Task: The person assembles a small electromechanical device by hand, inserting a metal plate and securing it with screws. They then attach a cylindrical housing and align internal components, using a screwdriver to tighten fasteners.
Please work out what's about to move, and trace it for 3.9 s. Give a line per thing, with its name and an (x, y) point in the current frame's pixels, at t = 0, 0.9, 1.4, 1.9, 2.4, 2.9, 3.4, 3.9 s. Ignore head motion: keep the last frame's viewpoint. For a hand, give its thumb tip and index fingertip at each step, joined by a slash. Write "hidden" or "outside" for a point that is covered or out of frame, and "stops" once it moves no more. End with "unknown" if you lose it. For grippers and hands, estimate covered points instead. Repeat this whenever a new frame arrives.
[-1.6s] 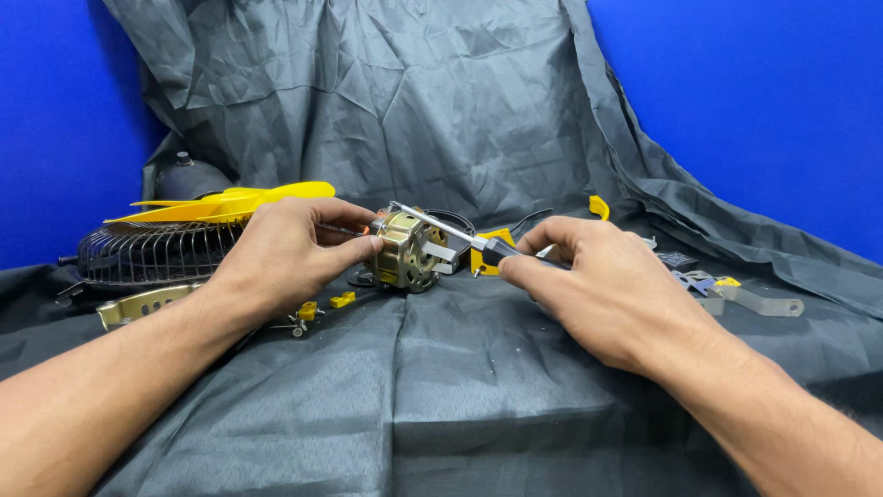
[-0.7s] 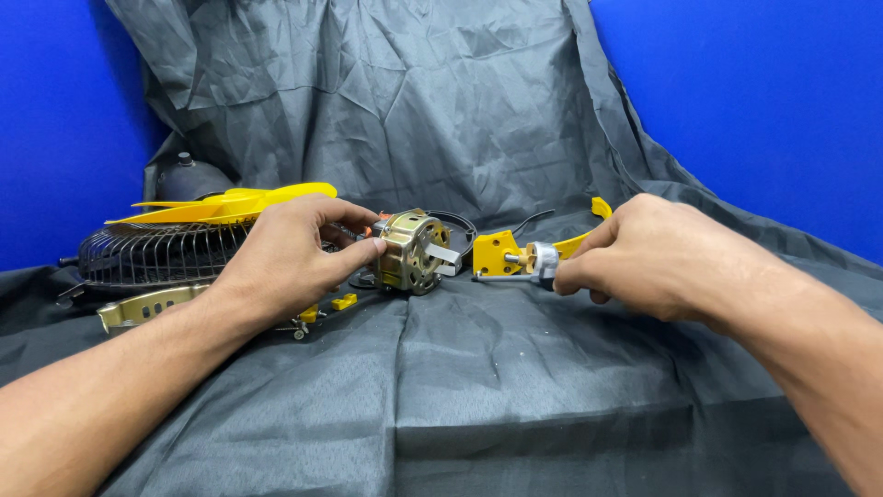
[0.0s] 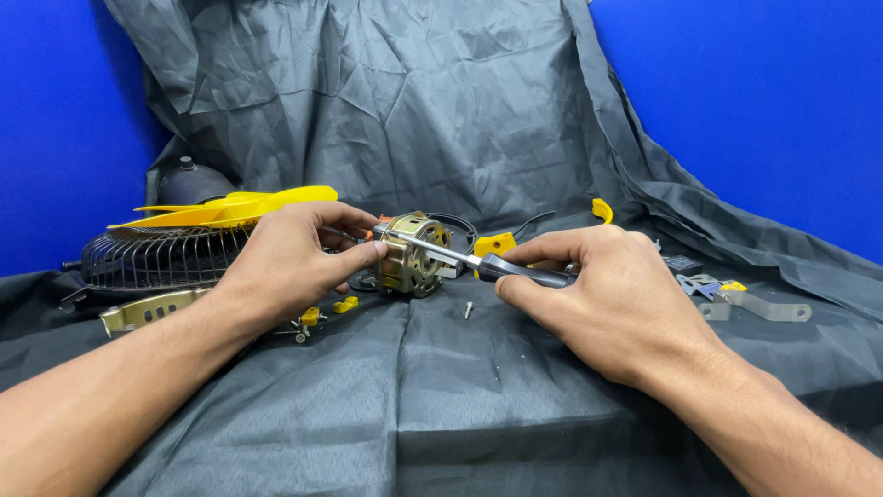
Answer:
black-handled screwdriver: (483, 265) (489, 255) (493, 261) stops
left hand: (382, 249)/(377, 229) (366, 233)/(366, 228) stops
right hand: (514, 290)/(521, 268) (509, 283)/(503, 234) (517, 285)/(510, 240) (531, 283)/(530, 245) (522, 281)/(523, 240) (525, 285)/(525, 248) (526, 286)/(527, 247) (521, 282)/(519, 246)

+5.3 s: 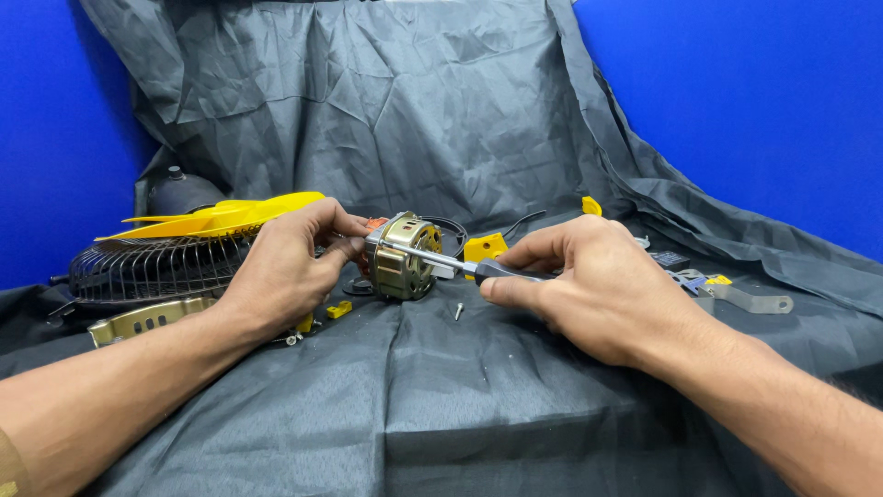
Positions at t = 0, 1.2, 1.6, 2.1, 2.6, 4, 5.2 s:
black-handled screwdriver: (477, 269) (485, 261) (514, 248) (501, 272) (472, 285) stops
motor stator with copper windings and brass housing: (400, 255) (403, 257) (404, 256) (403, 253) (390, 239) (408, 210) (380, 239)
left hand: (360, 242)/(359, 241) (364, 241)/(360, 241) (372, 240)/(363, 240) (421, 271)/(361, 233) (396, 239)/(349, 223) (411, 254)/(369, 172) (381, 283)/(344, 164)
right hand: (486, 288)/(496, 275) (494, 272)/(516, 303) (517, 257)/(535, 258) (514, 295)/(525, 271) (396, 256)/(437, 164) (438, 157)/(398, 209) (520, 268)/(529, 264)

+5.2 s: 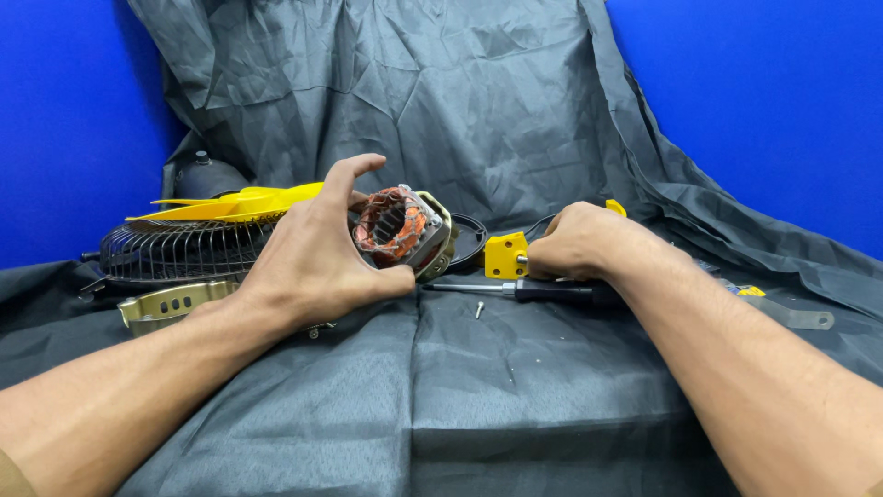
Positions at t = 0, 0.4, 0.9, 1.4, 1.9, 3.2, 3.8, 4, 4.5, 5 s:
motor stator with copper windings and brass housing: (406, 233) (401, 236) (406, 247) (407, 246) (398, 250) (403, 240) (401, 230) (400, 237) (406, 232) (399, 238)
rotor with steel shaft: (527, 260) (523, 232) (453, 178) (467, 165) (441, 221) (437, 246) (438, 231) (435, 237) (440, 237) (435, 244)
left hand: (404, 278)/(373, 155) (396, 283)/(368, 160) (399, 289)/(379, 165) (407, 293)/(375, 200) (406, 292)/(392, 214) (393, 277)/(391, 207) (390, 269)/(384, 193) (390, 272)/(387, 198) (398, 273)/(388, 195) (389, 278)/(380, 200)
right hand: (542, 269)/(550, 266) (511, 259)/(524, 223) (434, 193)/(443, 160) (473, 147)/(460, 167) (430, 246)/(447, 208) (467, 262)/(488, 248) (465, 228)/(466, 226) (460, 229)/(461, 227) (456, 225)/(459, 233) (455, 257)/(468, 242)

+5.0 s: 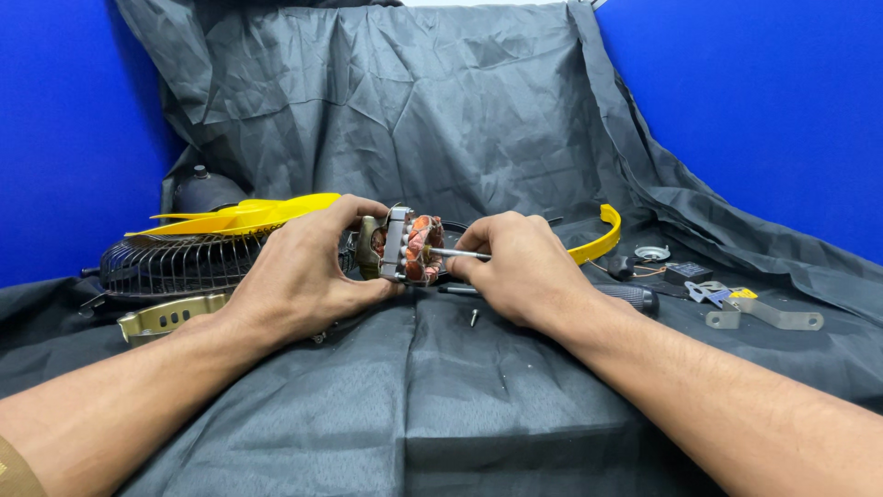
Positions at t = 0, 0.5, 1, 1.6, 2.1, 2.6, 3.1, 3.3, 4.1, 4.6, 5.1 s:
motor stator with copper windings and brass housing: (397, 246) (402, 254) (410, 268) (409, 259) (408, 258) (388, 267) (396, 248) (395, 253) (406, 255) stops
rotor with steel shaft: (432, 251) (435, 266) (449, 277) hidden hidden (429, 260) (422, 228) (413, 216) (405, 253) stops
left hand: (388, 285)/(378, 209) (398, 295)/(398, 215) (407, 268)/(354, 176) (409, 292)/(356, 170) (408, 294)/(362, 175) (408, 306)/(389, 222) (413, 293)/(397, 211) (418, 269)/(391, 207) (421, 307)/(411, 217) (406, 308)/(407, 223) (408, 303)/(403, 223)
right hand: (453, 264)/(465, 249) (450, 276)/(459, 268) (452, 284)/(449, 269) (443, 280)/(444, 281) (447, 280)/(448, 264) (438, 259)/(442, 240) (428, 216)/(458, 169) (418, 229)/(432, 217) (419, 299)/(414, 219) (417, 307)/(410, 226) (413, 293)/(409, 227)

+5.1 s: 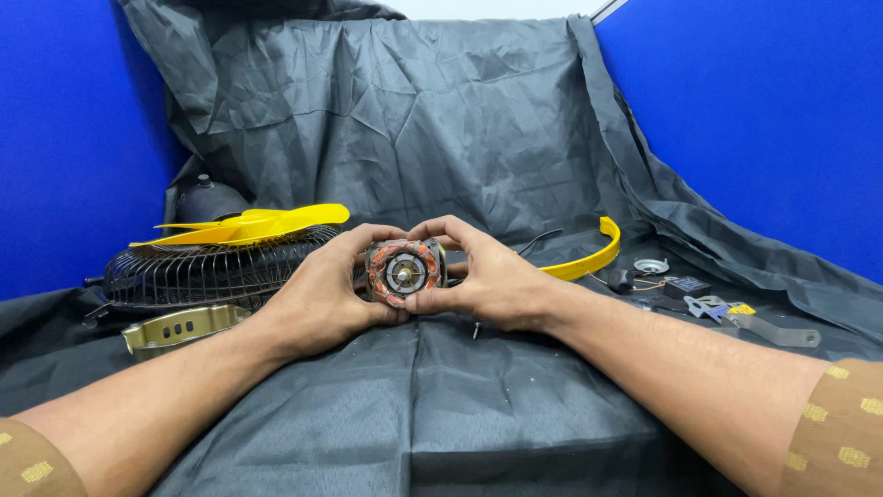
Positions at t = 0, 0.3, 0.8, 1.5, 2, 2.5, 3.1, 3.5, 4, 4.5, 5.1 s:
brass motor end cover: (181, 330) (181, 330) (181, 330) (181, 330) (181, 330) (181, 330) (181, 330) (181, 330) (181, 330) (228, 334) (323, 264)
left hand: (409, 318)/(404, 239) (409, 318)/(402, 240) (401, 307)/(394, 231) (396, 292)/(391, 233) (407, 297)/(395, 225) (401, 244)/(394, 231) (355, 246)/(345, 241) (358, 270)/(355, 256) (245, 294)/(241, 273) (219, 343)/(215, 326) (279, 225)/(312, 234)
right hand: (414, 309)/(411, 243) (417, 302)/(414, 242) (411, 325)/(416, 230) (413, 311)/(427, 231) (414, 315)/(419, 237) (415, 317)/(424, 237) (416, 315)/(421, 234) (416, 321)/(423, 231) (412, 324)/(426, 224) (418, 321)/(425, 226) (403, 324)/(429, 200)

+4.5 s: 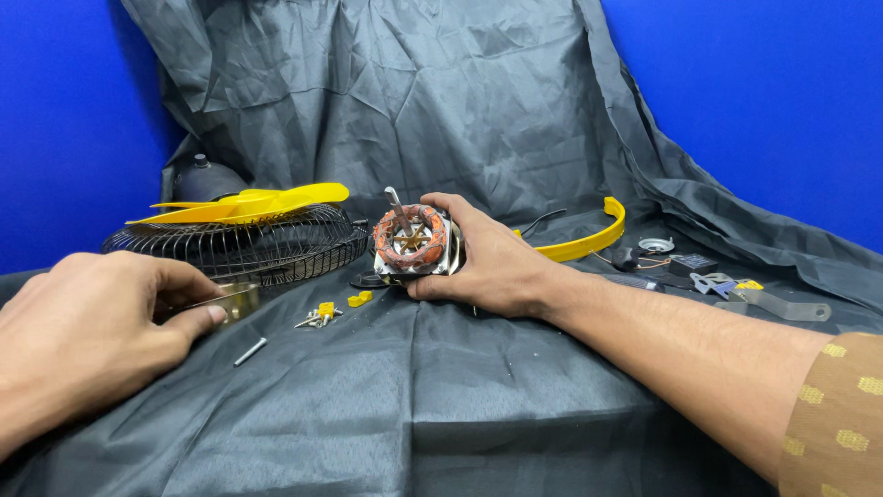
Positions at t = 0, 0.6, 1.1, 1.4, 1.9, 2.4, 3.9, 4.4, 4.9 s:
motor stator with copper windings and brass housing: (414, 243) (415, 245) (411, 263) stops
rotor with steel shaft: (408, 239) (406, 240) (388, 206) stops
brass motor end cover: (221, 304) (315, 233) (323, 219) (362, 208) (392, 194) (399, 200) (383, 193) (383, 199) (399, 218)
left hand: (215, 319)/(211, 303) (273, 200)/(307, 209) (278, 176)/(322, 190) (334, 159)/(366, 180) (334, 162)/(358, 140) (379, 251)/(371, 151) (362, 236)/(355, 153) (365, 241)/(360, 160) (371, 267)/(378, 180)
right hand: (415, 297)/(422, 201) (401, 299)/(425, 174) (383, 293)/(406, 140) (371, 287)/(387, 134) (381, 250)/(430, 145) (390, 265)/(434, 159) (375, 255)/(414, 150) (376, 259)/(414, 155) (396, 275)/(426, 181)

